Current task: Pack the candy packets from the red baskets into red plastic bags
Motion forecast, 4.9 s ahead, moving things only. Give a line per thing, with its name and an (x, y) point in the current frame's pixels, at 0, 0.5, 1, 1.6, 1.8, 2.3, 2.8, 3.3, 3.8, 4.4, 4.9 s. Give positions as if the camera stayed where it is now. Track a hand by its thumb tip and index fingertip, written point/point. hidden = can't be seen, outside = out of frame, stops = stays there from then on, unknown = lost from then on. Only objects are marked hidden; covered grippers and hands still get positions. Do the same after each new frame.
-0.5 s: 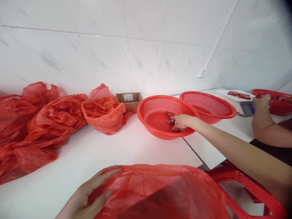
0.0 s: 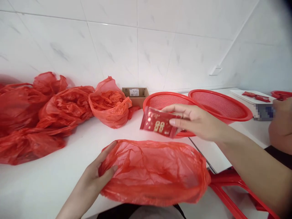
red plastic bag: (154, 172) (153, 168) (153, 169) (154, 168) (152, 170) (151, 168) (150, 167) (151, 170) (149, 167) stops
large red and white candy packet: (159, 123) (148, 159) stops
dark red candy packet with heart: hidden hidden (178, 120) (147, 151) (143, 155) (134, 164) stops
small dark red candy packet: hidden hidden hidden hidden hidden (176, 118) (171, 118) (143, 150) (139, 158) stops
small red candy packet: hidden hidden hidden hidden hidden hidden hidden (176, 118) (178, 114) (174, 114) (151, 170)
left hand: (118, 161)/(116, 141) (122, 164)/(117, 142) (124, 164)/(119, 144) (124, 162)/(120, 142) (124, 162)/(119, 143) (121, 167)/(114, 145) (122, 163)/(115, 143) (123, 163)/(114, 143) (120, 164)/(113, 144) (121, 162)/(113, 142) (121, 162)/(113, 142)
right hand: (169, 122)/(157, 114) (169, 125)/(162, 122) (181, 125)/(177, 125) (154, 147)/(148, 145) (144, 165)/(133, 164) (173, 120)/(169, 112) (173, 119)/(171, 117) (151, 153)/(140, 150) (178, 116)/(175, 108) (172, 117)/(172, 116) (154, 131)/(148, 133)

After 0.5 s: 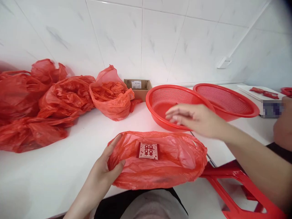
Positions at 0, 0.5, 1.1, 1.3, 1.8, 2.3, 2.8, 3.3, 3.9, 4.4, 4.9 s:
dark red candy packet with heart: hidden (182, 115) (151, 143) (147, 147) (137, 156) stops
small dark red candy packet: hidden hidden hidden hidden (179, 112) (175, 112) (146, 143) (142, 151) stops
small red candy packet: hidden hidden hidden hidden hidden hidden (183, 111) (182, 108) (178, 108) (154, 162) (154, 162)
small red candy packet: hidden hidden hidden hidden hidden hidden (187, 114) (187, 114) (187, 114) (187, 119) (186, 122)
right hand: (175, 118)/(166, 115) (184, 119)/(181, 119) (159, 140)/(152, 138) (147, 158)/(135, 156) (177, 114)/(173, 106) (176, 113)/(175, 111) (155, 146)/(143, 143) (182, 110)/(179, 102) (176, 111)/(175, 110) (158, 123)/(152, 126) (188, 129)/(185, 125)

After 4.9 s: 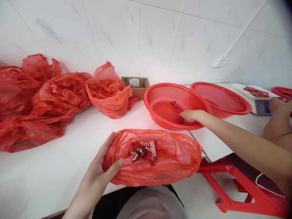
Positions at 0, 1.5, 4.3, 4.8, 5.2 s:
red plastic bag: (152, 158) (152, 160) (120, 154) (123, 172) (112, 165)
small red candy packet: (183, 120) (138, 163) hidden hidden hidden
right hand: (185, 126)/(182, 123) (176, 112)/(171, 108) (197, 69)/(190, 60) unknown

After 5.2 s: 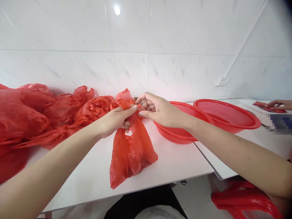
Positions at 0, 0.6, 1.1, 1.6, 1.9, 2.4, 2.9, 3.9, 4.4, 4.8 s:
red plastic bag: (131, 149) (142, 141) (132, 159) (135, 148) (137, 151) (135, 158) (132, 157) (139, 157) (138, 156) (137, 153)
left hand: (139, 106)/(135, 120) (129, 124)/(137, 123) (124, 141)/(121, 154) (126, 127)/(129, 134) (124, 137)/(126, 138) (117, 151)/(119, 154) (109, 154)/(109, 159) (137, 153)/(135, 144) (134, 151)/(134, 147) (133, 146)/(134, 145)
right hand: (141, 113)/(137, 106) (139, 117)/(132, 116) (159, 131)/(160, 138) (140, 138)/(144, 137) (147, 138)/(151, 139) (148, 142)/(155, 145) (151, 139)/(156, 144) (148, 146)/(149, 144) (143, 143)/(146, 138) (143, 143)/(142, 140)

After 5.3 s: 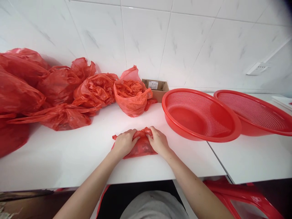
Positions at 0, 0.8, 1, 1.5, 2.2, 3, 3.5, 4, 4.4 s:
red plastic bag: (141, 144) (139, 146) (135, 147) (130, 149) (104, 137) (48, 134) outside stops
left hand: (137, 136)/(137, 138) (131, 140)/(131, 132) (116, 143)/(116, 146) unknown
right hand: (149, 134)/(147, 133) (146, 134)/(150, 133) (154, 128)/(156, 132) (154, 125)/(158, 132) (159, 125)/(159, 127) (153, 129)/(154, 130) (152, 129)/(152, 131) (265, 122)/(254, 118) (254, 130)/(259, 120)

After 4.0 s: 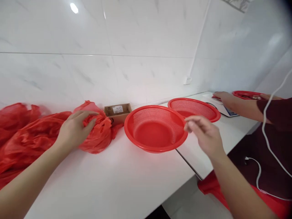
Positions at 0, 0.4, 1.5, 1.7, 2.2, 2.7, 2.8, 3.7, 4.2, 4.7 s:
red plastic bag: (9, 178) (9, 178) (9, 178) (9, 178) (9, 178) outside outside hidden hidden hidden
left hand: (96, 120)/(98, 116) (113, 130)/(115, 127) (71, 143)/(75, 139) (32, 134)/(41, 129) outside outside outside unknown
right hand: (187, 127)/(182, 125) (198, 126)/(198, 118) (114, 174)/(109, 173) (91, 179)/(87, 181) (99, 179)/(99, 180) stops

